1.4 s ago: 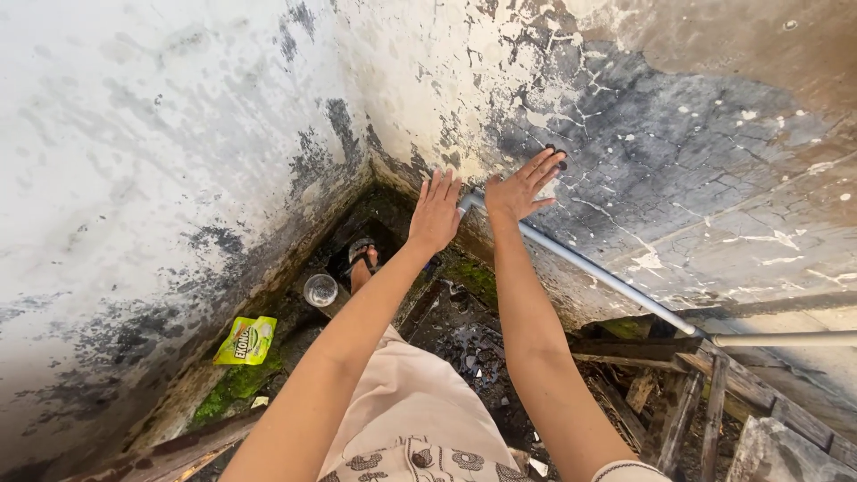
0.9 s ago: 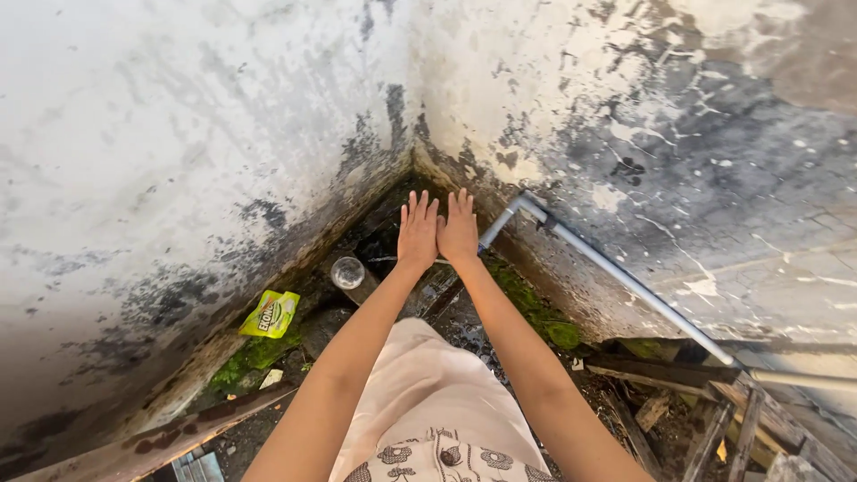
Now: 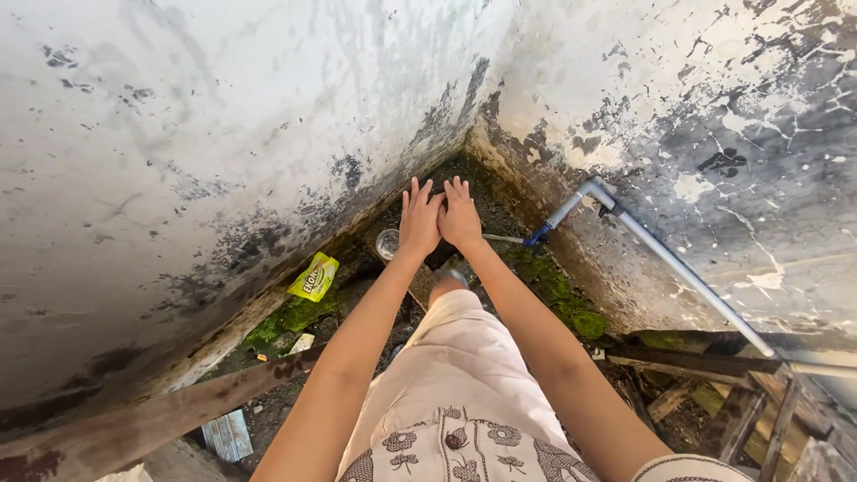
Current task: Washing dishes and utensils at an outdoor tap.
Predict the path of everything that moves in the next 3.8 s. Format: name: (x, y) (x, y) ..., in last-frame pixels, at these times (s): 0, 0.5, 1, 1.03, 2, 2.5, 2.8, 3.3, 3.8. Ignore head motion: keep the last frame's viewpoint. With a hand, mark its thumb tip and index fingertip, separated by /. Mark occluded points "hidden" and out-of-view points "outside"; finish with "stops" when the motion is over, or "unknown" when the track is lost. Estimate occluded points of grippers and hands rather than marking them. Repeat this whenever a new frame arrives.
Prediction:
left hand: (441, 213)/(444, 193) (443, 206)/(444, 186) (450, 214)/(452, 193) (451, 215)/(453, 194) (522, 258)/(520, 230) (519, 253)/(524, 227) (517, 250)/(524, 227) (486, 255)/(485, 243) (520, 246)/(525, 251)
right hand: (440, 202)/(446, 179) (443, 197)/(451, 175) (450, 206)/(458, 188) (451, 207)/(458, 190) (517, 243)/(517, 230) (518, 240)/(518, 227) (520, 238)/(519, 227) (512, 268)/(504, 259) (535, 263)/(532, 264)

